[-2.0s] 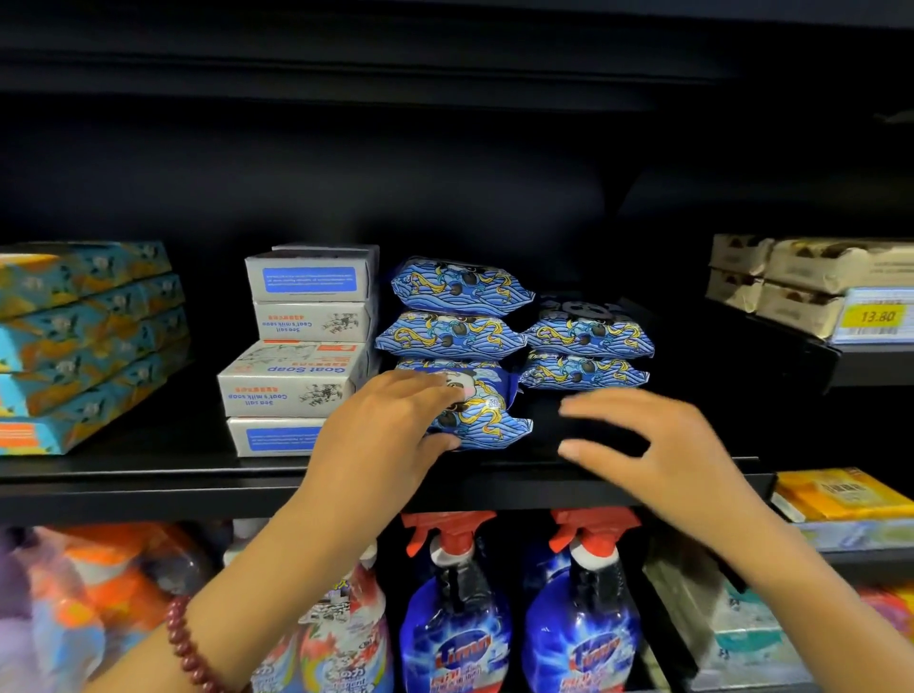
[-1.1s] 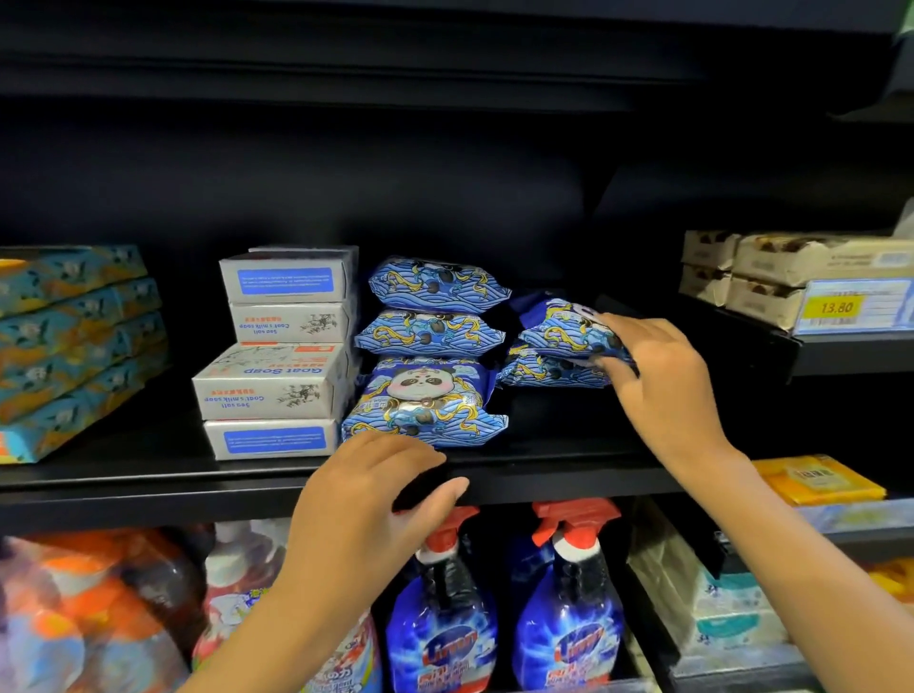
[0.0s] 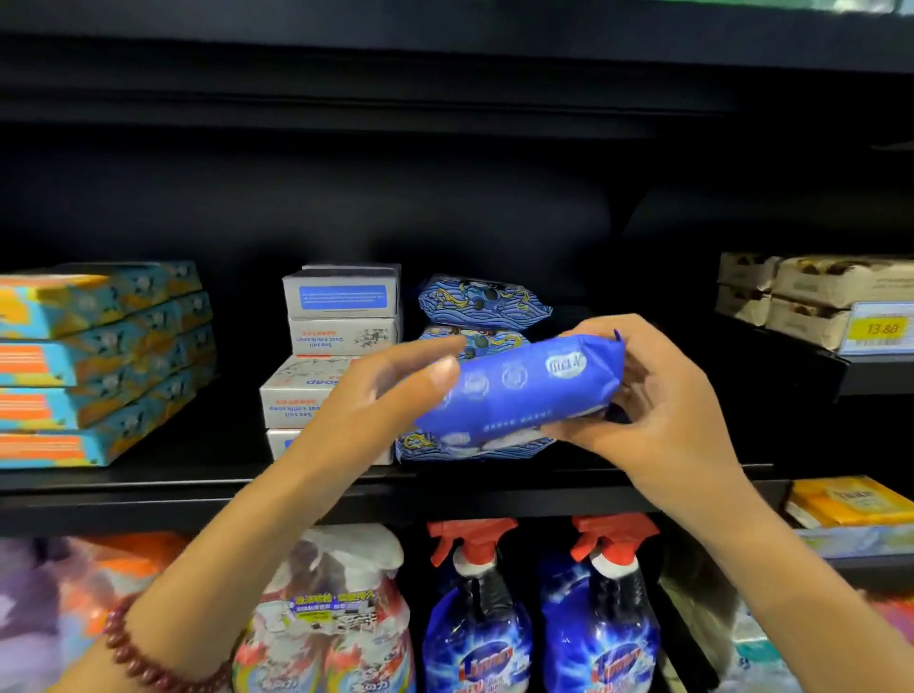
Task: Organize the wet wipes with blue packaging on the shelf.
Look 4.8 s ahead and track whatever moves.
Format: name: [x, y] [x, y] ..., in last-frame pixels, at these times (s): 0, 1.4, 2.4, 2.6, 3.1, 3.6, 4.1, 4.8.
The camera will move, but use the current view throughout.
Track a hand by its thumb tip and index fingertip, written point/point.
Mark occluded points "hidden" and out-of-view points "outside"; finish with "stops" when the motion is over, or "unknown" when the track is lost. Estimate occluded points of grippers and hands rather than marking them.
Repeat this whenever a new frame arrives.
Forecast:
blue panda wet wipes pack: [517, 389] [518, 394] [498, 372] stops
blue panda wet wipes pack: [617, 381] [617, 381] [617, 381] [602, 376] [631, 400] [661, 400] [678, 392] [700, 384]
left hand: [476, 387]/[478, 342] [500, 444]/[469, 338] [480, 399]/[467, 341] [525, 424]/[506, 399] [548, 487]/[536, 482] [573, 481]/[552, 467] [626, 405]/[611, 387] [625, 458]/[644, 398]
right hand: [535, 425]/[560, 353] [557, 423]/[553, 353] [587, 458]/[575, 428] [592, 391]/[593, 342] [608, 410]/[606, 377] [632, 449]/[656, 355] [616, 458]/[641, 326] [673, 425]/[730, 355]

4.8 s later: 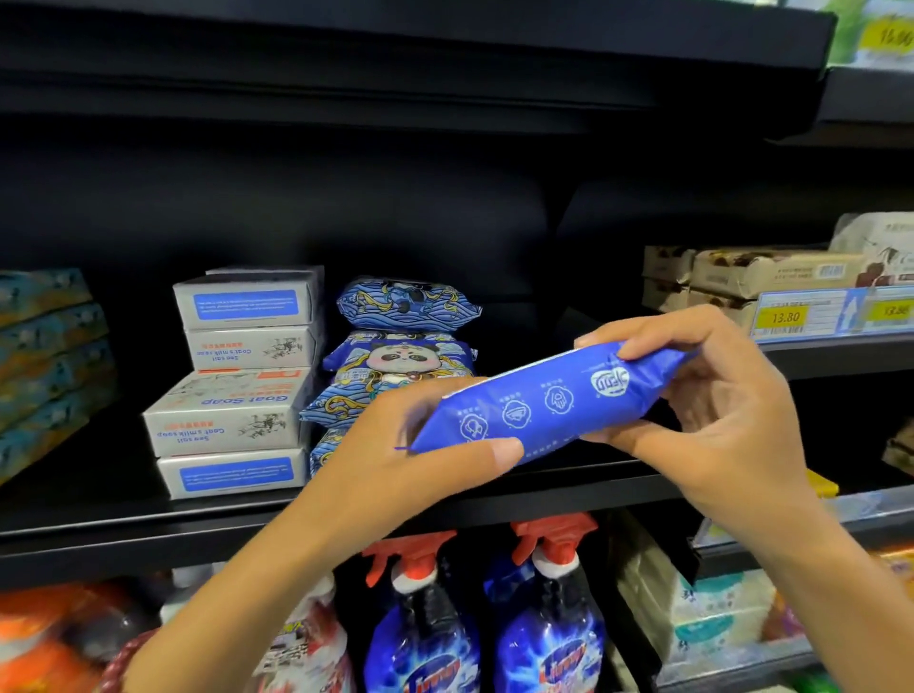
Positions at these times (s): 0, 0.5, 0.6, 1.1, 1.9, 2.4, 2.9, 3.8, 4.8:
blue panda wet wipes pack: [328, 449] [328, 449] [328, 449] [328, 449] [328, 449] [328, 449] [328, 449] [328, 449] [427, 438]
blue panda wet wipes pack: [386, 374] [386, 374] [386, 374] [386, 374] [386, 374] [386, 374] [386, 374] [370, 390] [569, 340]
blue panda wet wipes pack: [543, 403] [578, 486] [578, 485] [625, 452] [592, 486] [549, 403] [518, 385] hidden [529, 393]
left hand: [528, 469]/[537, 406] [546, 513]/[542, 422] [545, 509]/[549, 428] [567, 485]/[550, 388] [569, 530]/[548, 399] [452, 508]/[452, 499] [452, 507]/[452, 500] [416, 510]/[408, 499] [482, 498]/[424, 397]
right hand: [582, 428]/[629, 353] [601, 468]/[574, 381] [583, 501]/[566, 413] [630, 486]/[678, 392] [605, 540]/[576, 399] [553, 429]/[543, 357] [534, 397]/[516, 349] [383, 422]/[392, 315] [557, 374]/[569, 292]

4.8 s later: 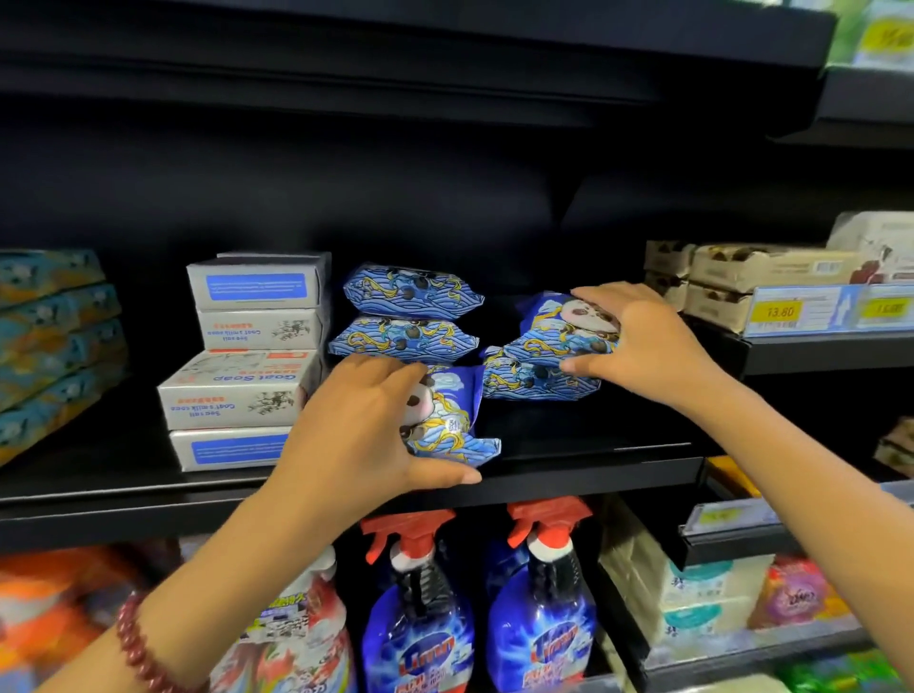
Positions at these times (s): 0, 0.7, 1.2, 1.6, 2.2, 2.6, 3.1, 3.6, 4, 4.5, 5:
blue panda wet wipes pack: [428, 417] [451, 397] [564, 278] [556, 298] stops
blue panda wet wipes pack: [568, 330] [535, 330] [550, 343] stops
blue panda wet wipes pack: [411, 291] [411, 291] [411, 291] [411, 291] [411, 291] [411, 291] [395, 290] [392, 297] [459, 294] [628, 394] [578, 403]
blue panda wet wipes pack: [404, 339] [404, 339] [404, 339] [404, 339] [404, 339] [404, 339] [404, 339] [404, 339] [404, 339] [417, 337] [409, 303]
left hand: [480, 477]/[427, 382] [511, 453]/[443, 369] [615, 316]/[545, 258] [602, 329]/[542, 292] [552, 316]/[539, 266] [519, 387]/[486, 337] [434, 470]/[414, 461] [436, 474]/[416, 462] [445, 469]/[418, 447] [450, 362]/[416, 304] [432, 312]/[393, 295]
right hand: [556, 364]/[570, 284] [533, 353]/[543, 293] [578, 477]/[563, 426] [578, 478]/[562, 427] [578, 478]/[562, 427] [575, 483]/[563, 436] [397, 310]/[412, 252] [373, 321]/[393, 263] [457, 330]/[475, 262] [620, 432]/[638, 371] [580, 433]/[586, 373]

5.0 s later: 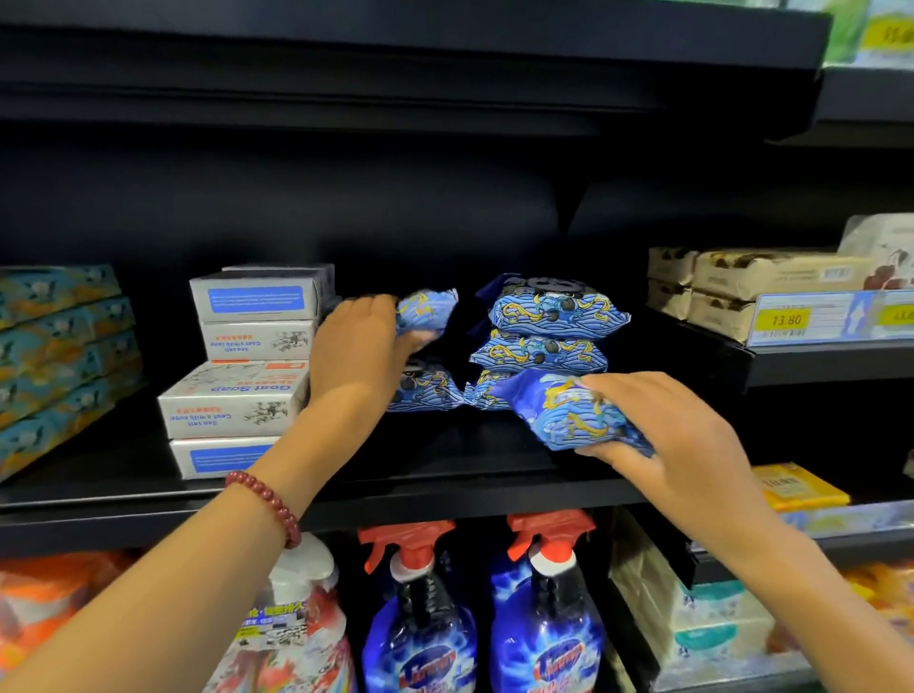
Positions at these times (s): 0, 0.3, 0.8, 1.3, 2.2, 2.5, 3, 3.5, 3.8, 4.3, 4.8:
blue panda wet wipes pack: [574, 413] [542, 426] [533, 412] [548, 406] [566, 418] stops
blue panda wet wipes pack: [407, 313] [401, 309] [423, 301] [526, 308] [574, 361] [569, 368] stops
blue panda wet wipes pack: [418, 387] [418, 387] [418, 387] [418, 387] [418, 387] [418, 387] [419, 399] [431, 426] [425, 415] [424, 426] [572, 311]
left hand: [429, 321]/[391, 305] [419, 318]/[399, 302] [438, 318]/[409, 286] [538, 333]/[499, 293] [552, 385]/[544, 336] [498, 386]/[472, 325] [436, 439]/[429, 377] [450, 458]/[421, 371] [439, 455]/[407, 382] [440, 462]/[418, 393] [580, 351]/[548, 281]
right hand: [575, 444]/[581, 383] [539, 451]/[536, 396] [534, 420]/[524, 376] [552, 445]/[555, 403] [555, 496]/[555, 463] stops

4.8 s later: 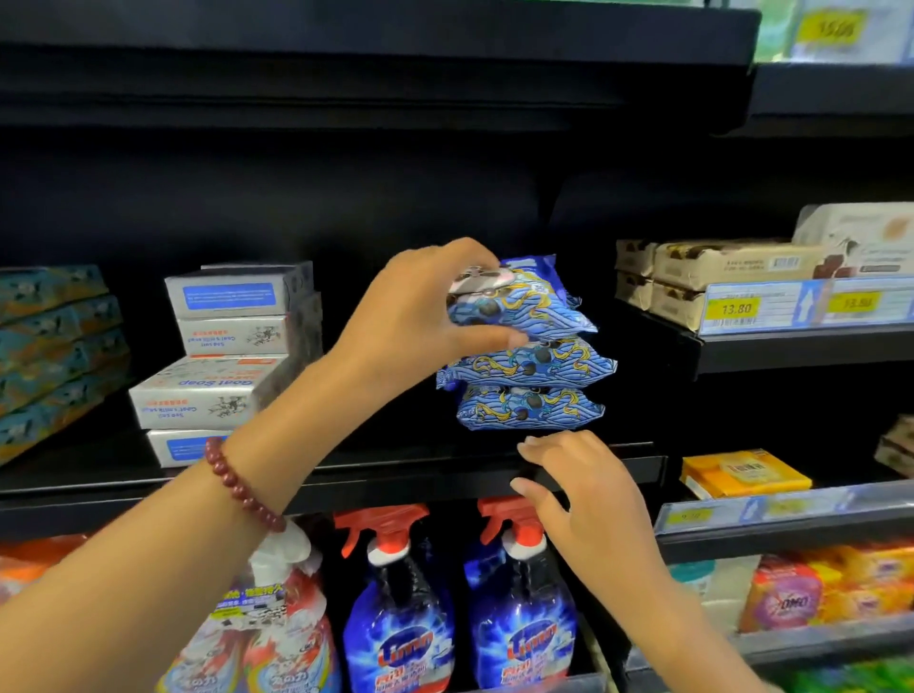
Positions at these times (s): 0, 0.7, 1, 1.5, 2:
blue panda wet wipes pack: [528, 409] [528, 409] [528, 409] [528, 409] [484, 406]
blue panda wet wipes pack: [514, 303] [535, 310] [546, 306] [538, 309] [538, 309]
left hand: [529, 341]/[501, 275] [533, 322]/[516, 268] [546, 314]/[528, 267] [425, 442]/[406, 420] [406, 454]/[394, 456]
right hand: [517, 483]/[520, 452] [517, 476]/[515, 452] [517, 475]/[515, 452] [534, 447]/[527, 432] [524, 395]/[493, 388]

